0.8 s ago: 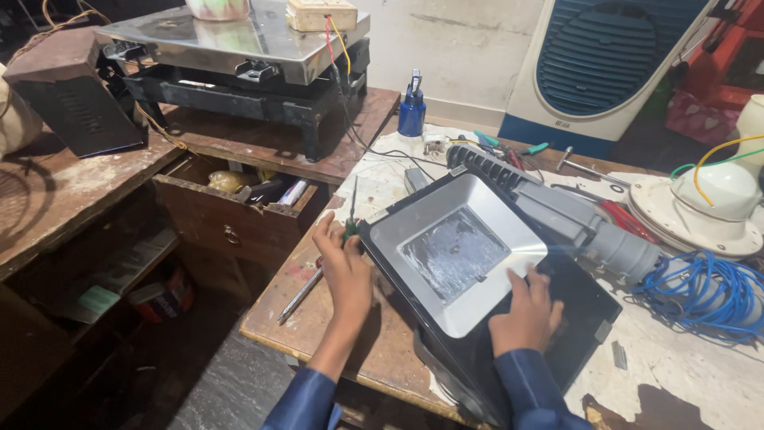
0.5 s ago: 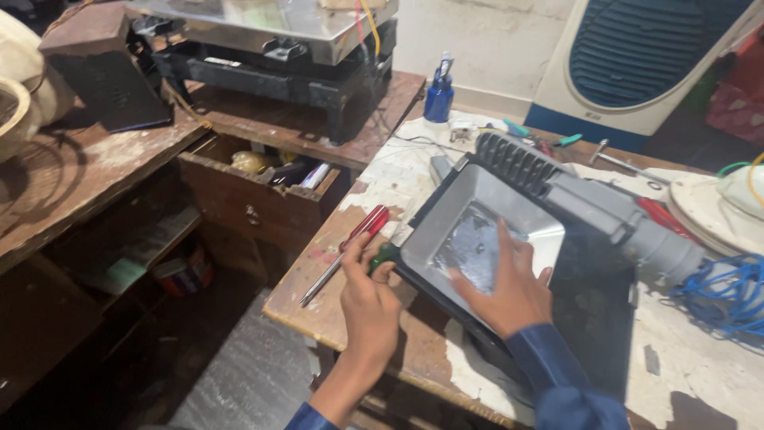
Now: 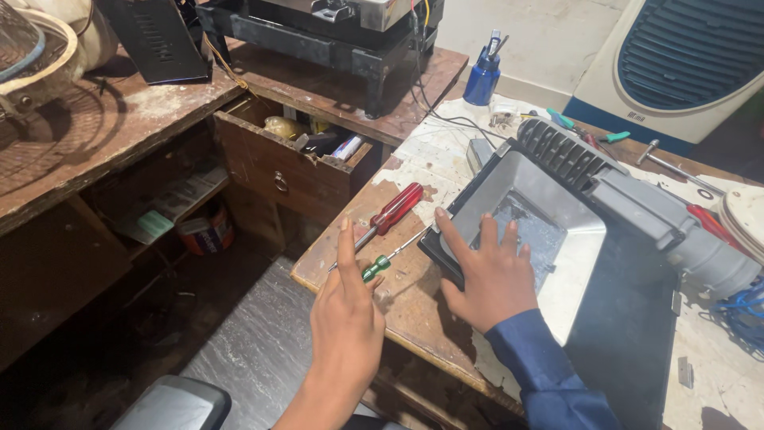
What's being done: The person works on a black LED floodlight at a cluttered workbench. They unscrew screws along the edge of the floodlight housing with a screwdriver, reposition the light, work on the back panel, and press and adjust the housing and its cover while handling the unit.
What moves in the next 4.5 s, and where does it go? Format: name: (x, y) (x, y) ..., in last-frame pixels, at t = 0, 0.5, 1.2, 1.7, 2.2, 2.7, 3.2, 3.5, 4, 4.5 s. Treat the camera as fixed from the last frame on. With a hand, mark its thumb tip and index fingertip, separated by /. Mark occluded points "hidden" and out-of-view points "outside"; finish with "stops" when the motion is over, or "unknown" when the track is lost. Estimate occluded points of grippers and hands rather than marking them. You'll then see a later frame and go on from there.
left hand: (364, 298)/(341, 222) (351, 305)/(343, 228) (365, 307)/(346, 231) (369, 300)/(347, 230) (371, 301)/(360, 231) (382, 271)/(375, 222) (382, 248)/(353, 228) (390, 268)/(385, 223) (388, 263)/(366, 233) (389, 252)/(362, 227)
right hand: (448, 285)/(438, 210) (448, 287)/(435, 211) (450, 290)/(435, 212) (453, 290)/(436, 213) (451, 288)/(435, 210) (411, 259)/(424, 219) (426, 258)/(427, 220) (428, 257)/(439, 191) (419, 255)/(436, 202) (418, 254)/(437, 202)

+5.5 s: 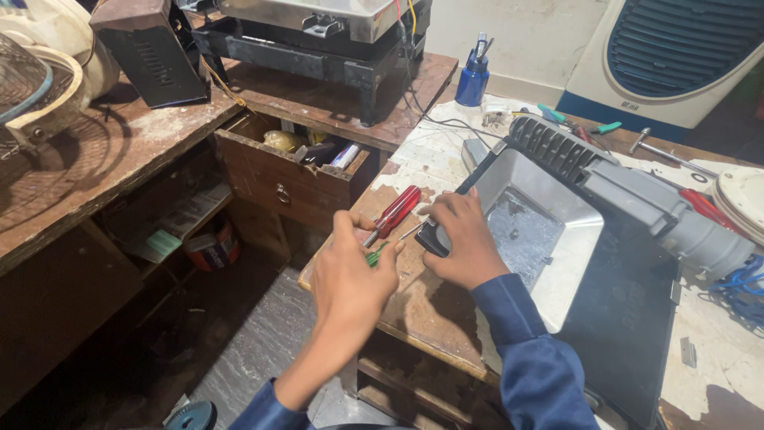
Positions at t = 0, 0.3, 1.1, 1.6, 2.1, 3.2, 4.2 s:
black LED floodlight: (559, 272) (559, 274) (557, 272) (558, 272) (552, 274) (549, 276) (541, 271)
green-handled screwdriver: (381, 252) (375, 240) (379, 245) (360, 242) (443, 172) hidden (444, 166)
small metal clip: (425, 210) (423, 212) (419, 216) (405, 243) stops
left hand: (393, 245)/(360, 226) (391, 236)/(356, 217) (393, 234)/(373, 230) (374, 235)/(357, 235) (446, 177)/(436, 165) (468, 191)/(455, 163) (445, 165)/(420, 147)
right hand: (428, 255)/(426, 212) (423, 258)/(416, 217) (427, 259)/(426, 201) (428, 260)/(429, 204) (420, 256)/(463, 201) (418, 258)/(434, 226) (429, 269)/(446, 220)

